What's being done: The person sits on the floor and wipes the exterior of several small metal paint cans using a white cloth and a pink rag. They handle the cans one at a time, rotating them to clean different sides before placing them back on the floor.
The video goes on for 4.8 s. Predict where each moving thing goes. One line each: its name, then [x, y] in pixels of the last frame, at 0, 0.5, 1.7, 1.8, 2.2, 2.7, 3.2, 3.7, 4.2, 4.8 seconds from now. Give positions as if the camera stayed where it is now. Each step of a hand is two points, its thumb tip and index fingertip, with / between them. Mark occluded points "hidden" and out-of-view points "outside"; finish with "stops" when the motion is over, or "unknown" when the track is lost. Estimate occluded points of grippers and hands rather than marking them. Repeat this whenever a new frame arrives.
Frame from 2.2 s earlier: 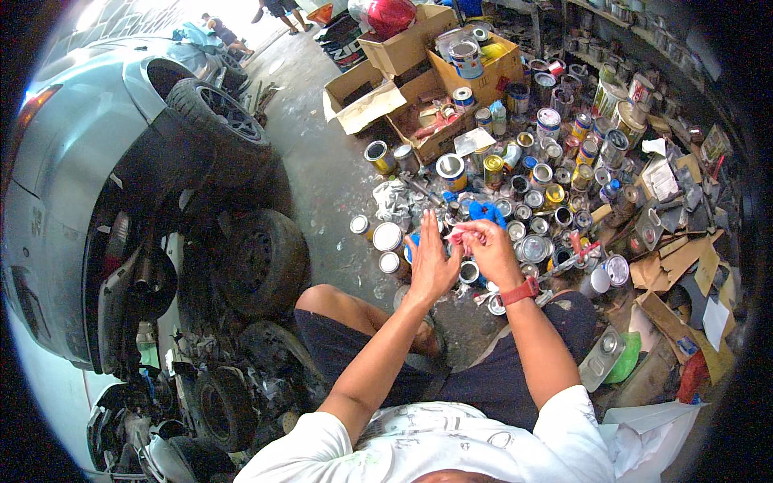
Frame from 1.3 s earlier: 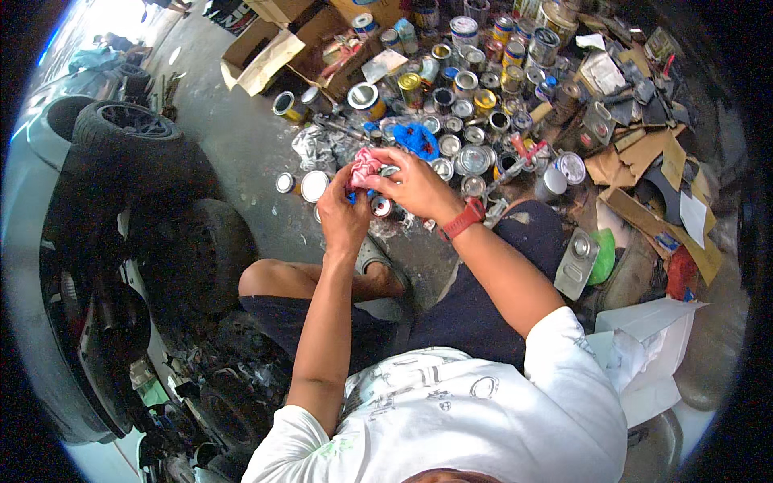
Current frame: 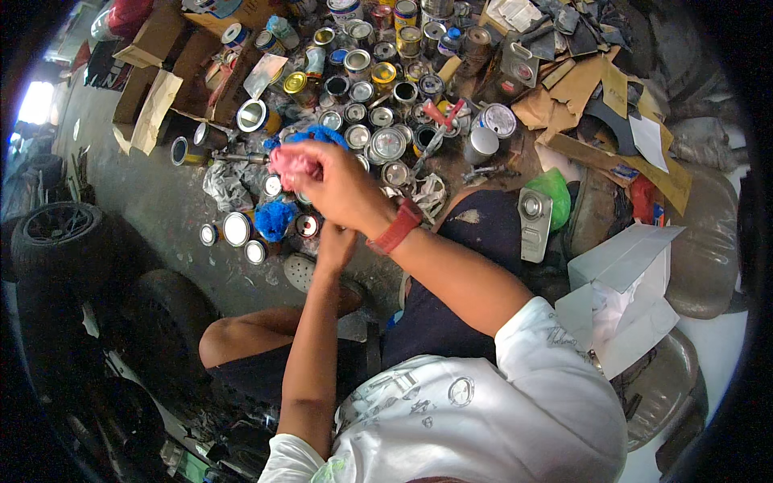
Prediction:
pink rag: [294, 164] [556, 72] [563, 82] [555, 82] [531, 73] [534, 71] [336, 157] [302, 228] [320, 190] [315, 217]
round silver can lid: [484, 141] [484, 141] [484, 141] [485, 139] [489, 131] [493, 120] [321, 174] [287, 222] [301, 220] [301, 219]
left hand: [354, 217]/[349, 204] [421, 186]/[412, 166] [481, 151]/[482, 134] [487, 153]/[486, 134] [493, 155]/[492, 134] [487, 140]/[477, 114] [292, 178]/[318, 141] [272, 236]/[288, 200] [266, 234]/[294, 189] [293, 233]/[288, 189]
right hand: [290, 174]/[285, 150] [560, 80]/[560, 61] [579, 98]/[567, 73] [572, 95]/[559, 73] [551, 86]/[538, 67] [548, 88]/[543, 64] [351, 172]/[343, 146] [311, 228]/[303, 218] [328, 191]/[317, 172] [317, 223]/[311, 201]

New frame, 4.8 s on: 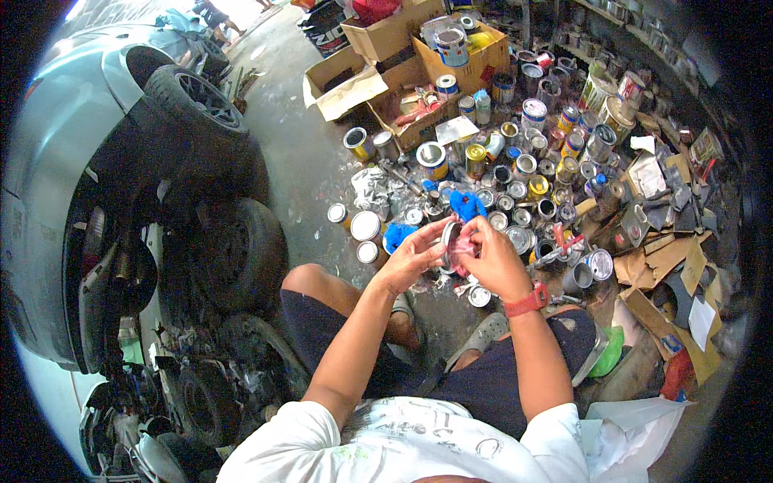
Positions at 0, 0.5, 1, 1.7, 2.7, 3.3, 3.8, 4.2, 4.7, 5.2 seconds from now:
pink rag: [461, 248] [476, 233] [456, 236] [453, 226] [390, 134] [397, 144] [394, 193] [493, 229] [600, 239] [588, 255]
round silver can lid: [451, 243] [429, 204] [437, 206] [446, 208] [385, 138] stops
round silver can lid: [382, 139] [382, 139] [382, 139] [389, 140] [340, 192] [352, 189] [385, 193] [454, 184] [548, 246] [583, 273]
left hand: [444, 246]/[451, 219] [429, 225]/[433, 183] [435, 222]/[460, 175] [395, 146]/[382, 136] [338, 197]/[341, 194] [345, 195]/[354, 188] [376, 192]/[392, 188] [438, 202]/[459, 152] [575, 254]/[613, 199] [448, 293]/[448, 268]
right hand: [460, 252]/[466, 235] [472, 215]/[466, 214] [443, 216]/[446, 215] [445, 211]/[455, 216] [387, 146]/[389, 132] [382, 147]/[391, 141] [396, 195]/[398, 183] [496, 207]/[492, 198] [576, 240]/[591, 220] [578, 286]/[590, 265]

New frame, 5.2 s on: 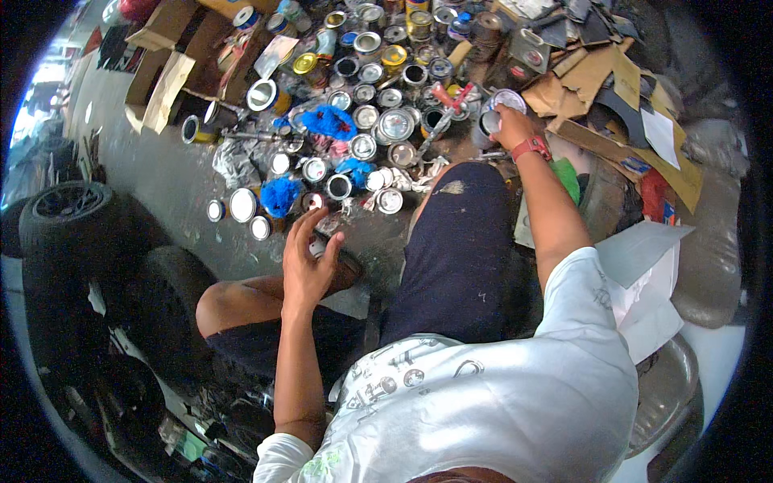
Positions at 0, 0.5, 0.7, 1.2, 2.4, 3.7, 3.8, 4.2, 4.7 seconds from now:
pink rag: [484, 102] [486, 115] [444, 139] [444, 123] [356, 5] [360, 130] [383, 119] [416, 71] [398, 164]
red-tipped paint stirring stick: [444, 120] [444, 120] [444, 120] [439, 80] outside hidden hidden hidden hidden
left hand: [339, 235]/[323, 210] [337, 229]/[323, 206] [343, 236]/[327, 213] [348, 209]/[334, 183] [293, 168]/[274, 128] [303, 192]/[298, 162] [283, 180]/[273, 155] [187, 171]/[180, 160] [167, 167]/[161, 159]
right hand: [492, 137]/[495, 109] [474, 128]/[482, 110] [430, 132]/[431, 127] [433, 116]/[437, 108] outside [333, 117]/[334, 114] [351, 117]/[354, 112] [392, 73]/[404, 66] [387, 166]/[383, 156]

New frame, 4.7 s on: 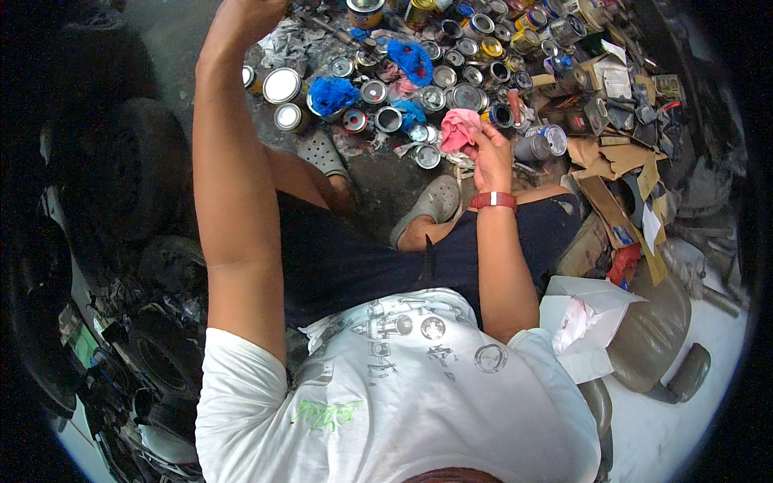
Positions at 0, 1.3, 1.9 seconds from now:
pink rag: [459, 130] [478, 97] [463, 99]
right hand: [470, 126]/[468, 116] [491, 93]/[494, 97] [440, 166]/[459, 160]

